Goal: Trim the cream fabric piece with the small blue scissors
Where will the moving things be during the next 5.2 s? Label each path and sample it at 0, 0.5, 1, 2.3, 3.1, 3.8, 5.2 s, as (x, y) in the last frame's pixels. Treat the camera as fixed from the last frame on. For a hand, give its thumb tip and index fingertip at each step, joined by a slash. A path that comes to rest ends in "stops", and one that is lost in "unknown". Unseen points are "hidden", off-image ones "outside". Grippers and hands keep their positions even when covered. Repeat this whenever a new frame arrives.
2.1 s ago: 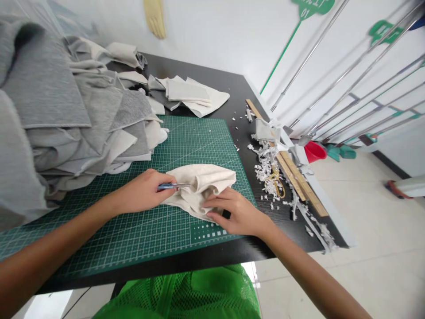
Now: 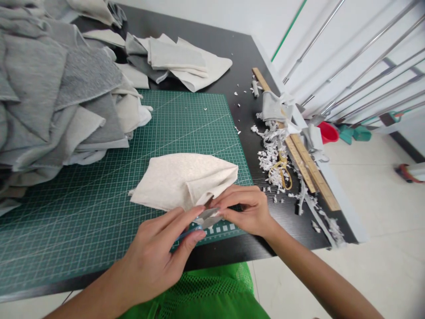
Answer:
small blue scissors: (196, 225) (195, 231) (193, 233) (208, 237) (208, 237) (206, 229) (177, 237)
left hand: (196, 230)/(207, 209) (199, 233)/(208, 215) (197, 234)/(205, 220) (205, 239)/(207, 221) (204, 243)/(206, 221) (202, 236)/(213, 218) (184, 234)/(188, 216)
right hand: (214, 214)/(214, 215) (218, 215)/(218, 216) (220, 222)/(214, 221) (218, 226)/(219, 223) (218, 228)/(220, 223) (215, 225)/(218, 219) (209, 222)/(206, 218)

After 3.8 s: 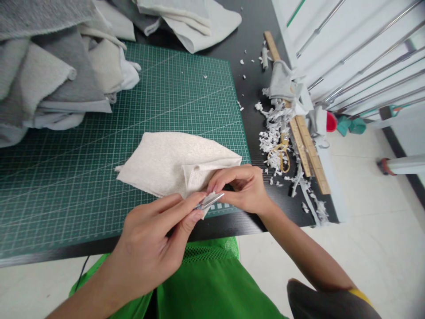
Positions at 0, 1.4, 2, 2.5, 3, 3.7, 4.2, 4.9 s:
small blue scissors: (201, 206) (169, 212) (182, 206) (195, 196) (198, 196) (189, 197) (160, 209) (177, 201)
left hand: (196, 212)/(209, 195) (177, 210)/(182, 193) (187, 207)/(195, 184) (187, 200)/(197, 182) (184, 199)/(201, 186) (180, 197)/(196, 183) (169, 206)/(176, 185) (175, 198)/(187, 180)
right hand: (210, 202)/(214, 196) (204, 199)/(201, 195) (206, 193)/(207, 194) (207, 190)/(205, 191) (210, 193)/(207, 193) (209, 191)/(207, 194) (202, 187)/(195, 186) (243, 169)/(233, 167)

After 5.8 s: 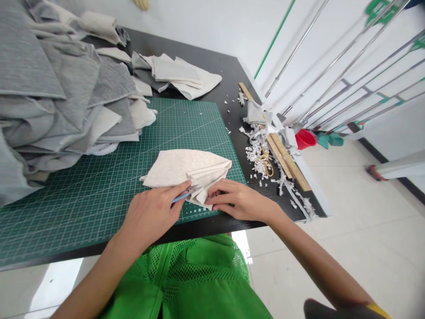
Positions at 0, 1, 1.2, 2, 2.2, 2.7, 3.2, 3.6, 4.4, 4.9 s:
cream fabric piece: (188, 173) (190, 166) stops
small blue scissors: (182, 196) (194, 188) (192, 188) (183, 195) (184, 190) (191, 200) (194, 201) (199, 202) stops
left hand: (181, 196)/(190, 182) (203, 189)/(201, 196) (202, 189)/(199, 197) (192, 194)/(195, 183) (188, 192)/(195, 183) (190, 206)/(201, 190) (195, 204)/(207, 195) (198, 205)/(209, 191) (194, 204)/(205, 189) (194, 206)/(205, 192)
right hand: (214, 207)/(206, 207) (207, 198)/(207, 188) (207, 188)/(207, 188) (211, 185)/(208, 188) (213, 188)/(208, 189) (217, 189)/(212, 189) (217, 191)/(213, 189) (220, 185)/(215, 186) (217, 187)/(217, 190) (217, 188)/(218, 192)

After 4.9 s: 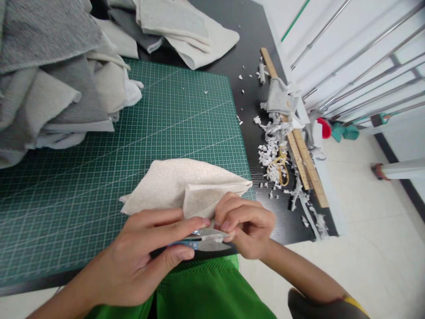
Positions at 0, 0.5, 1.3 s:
small blue scissors: (195, 239) (196, 235) (197, 227)
left hand: (185, 246)/(202, 223) (187, 235)/(202, 216) (187, 231)/(204, 210)
right hand: (221, 238)/(222, 238) (221, 232)/(223, 232) (222, 225)/(222, 223)

